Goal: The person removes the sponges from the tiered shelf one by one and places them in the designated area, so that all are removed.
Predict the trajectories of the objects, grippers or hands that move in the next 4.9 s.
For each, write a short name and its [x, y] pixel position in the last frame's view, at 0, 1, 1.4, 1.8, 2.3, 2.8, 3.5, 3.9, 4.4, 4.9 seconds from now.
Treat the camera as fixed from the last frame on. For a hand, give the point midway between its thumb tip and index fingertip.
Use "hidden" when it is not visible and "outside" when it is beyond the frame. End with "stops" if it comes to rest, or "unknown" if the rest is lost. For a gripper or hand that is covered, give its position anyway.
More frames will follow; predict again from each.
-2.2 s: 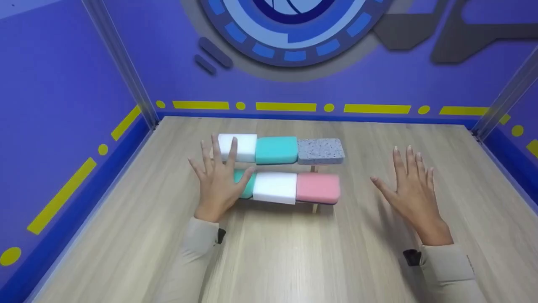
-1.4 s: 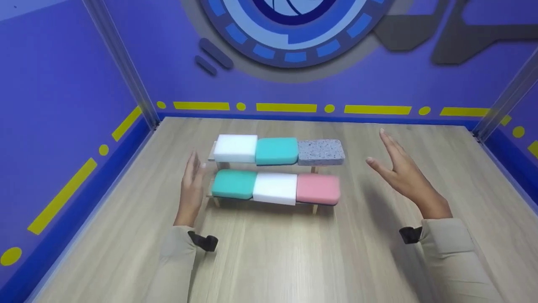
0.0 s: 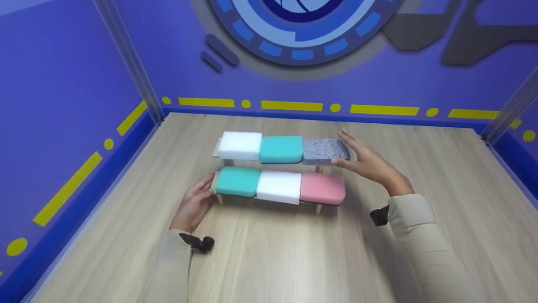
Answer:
gray speckled sponge: [325, 151] [326, 152] [331, 151] [340, 150] [353, 152] [362, 156] [369, 165] [367, 170] [365, 174] [364, 175]
right hand: [337, 151] [337, 156] [341, 155] [350, 155] [363, 157] [373, 163] [380, 171] [378, 175] [375, 176] [373, 178]

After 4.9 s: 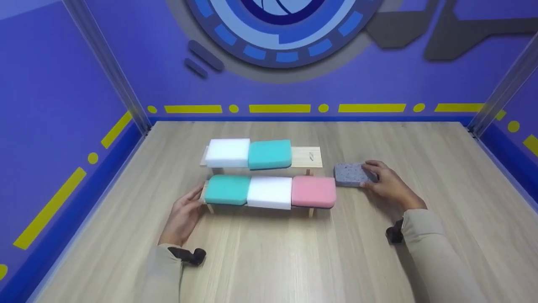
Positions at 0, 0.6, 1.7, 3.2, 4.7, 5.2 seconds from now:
right hand: [364, 177] [363, 177] [367, 171] [351, 154] [306, 148] [292, 149]

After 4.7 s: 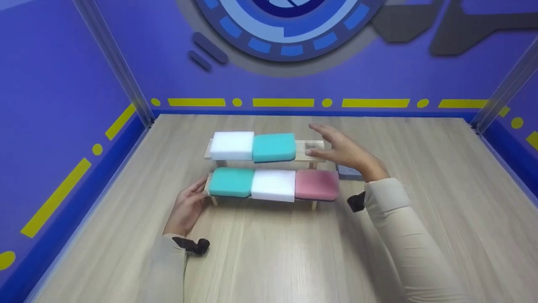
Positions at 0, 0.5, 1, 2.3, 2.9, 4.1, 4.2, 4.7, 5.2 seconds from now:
teal sponge: [274, 147] [274, 147] [274, 147] [278, 148] [282, 148] [298, 145] [299, 144] [307, 145] [316, 144]
right hand: [310, 141] [296, 142] [287, 145] [290, 148] [294, 148] [311, 145] [312, 145] [320, 145] [328, 145]

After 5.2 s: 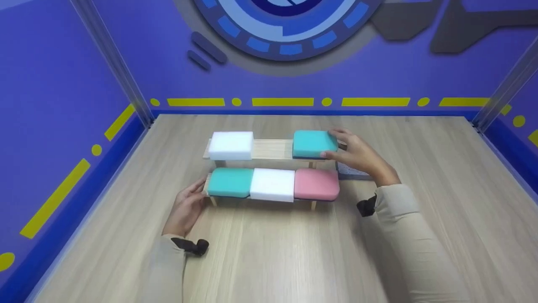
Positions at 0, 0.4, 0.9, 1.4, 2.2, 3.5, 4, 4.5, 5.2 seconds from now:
teal sponge: [315, 144] [324, 144] [337, 144] [348, 144] [368, 148] [389, 156] [397, 158] [403, 160] [402, 164]
right hand: [328, 145] [336, 146] [351, 147] [361, 147] [379, 151] [401, 158] [409, 160] [416, 162] [413, 165]

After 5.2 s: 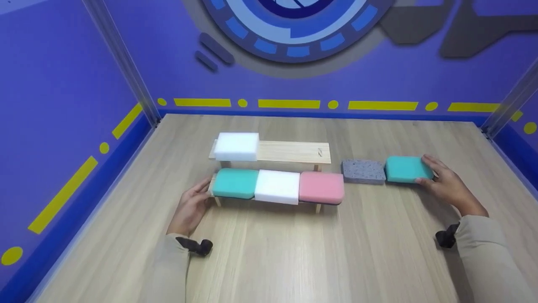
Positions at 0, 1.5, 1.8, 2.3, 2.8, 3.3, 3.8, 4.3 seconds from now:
right hand: [420, 170] [417, 174] [421, 169] [415, 160] [401, 154] [384, 151] [363, 146] [340, 143]

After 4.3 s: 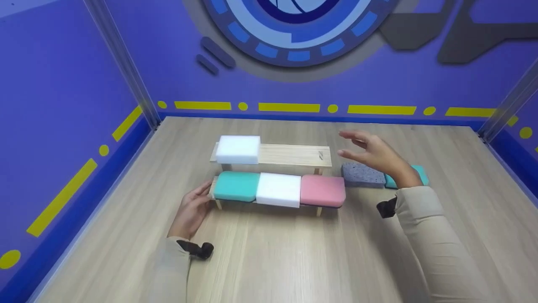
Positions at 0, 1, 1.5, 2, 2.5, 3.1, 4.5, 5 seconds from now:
right hand: [341, 147] [299, 147] [280, 148] [260, 148] [249, 153] [249, 154] [254, 157] [263, 154]

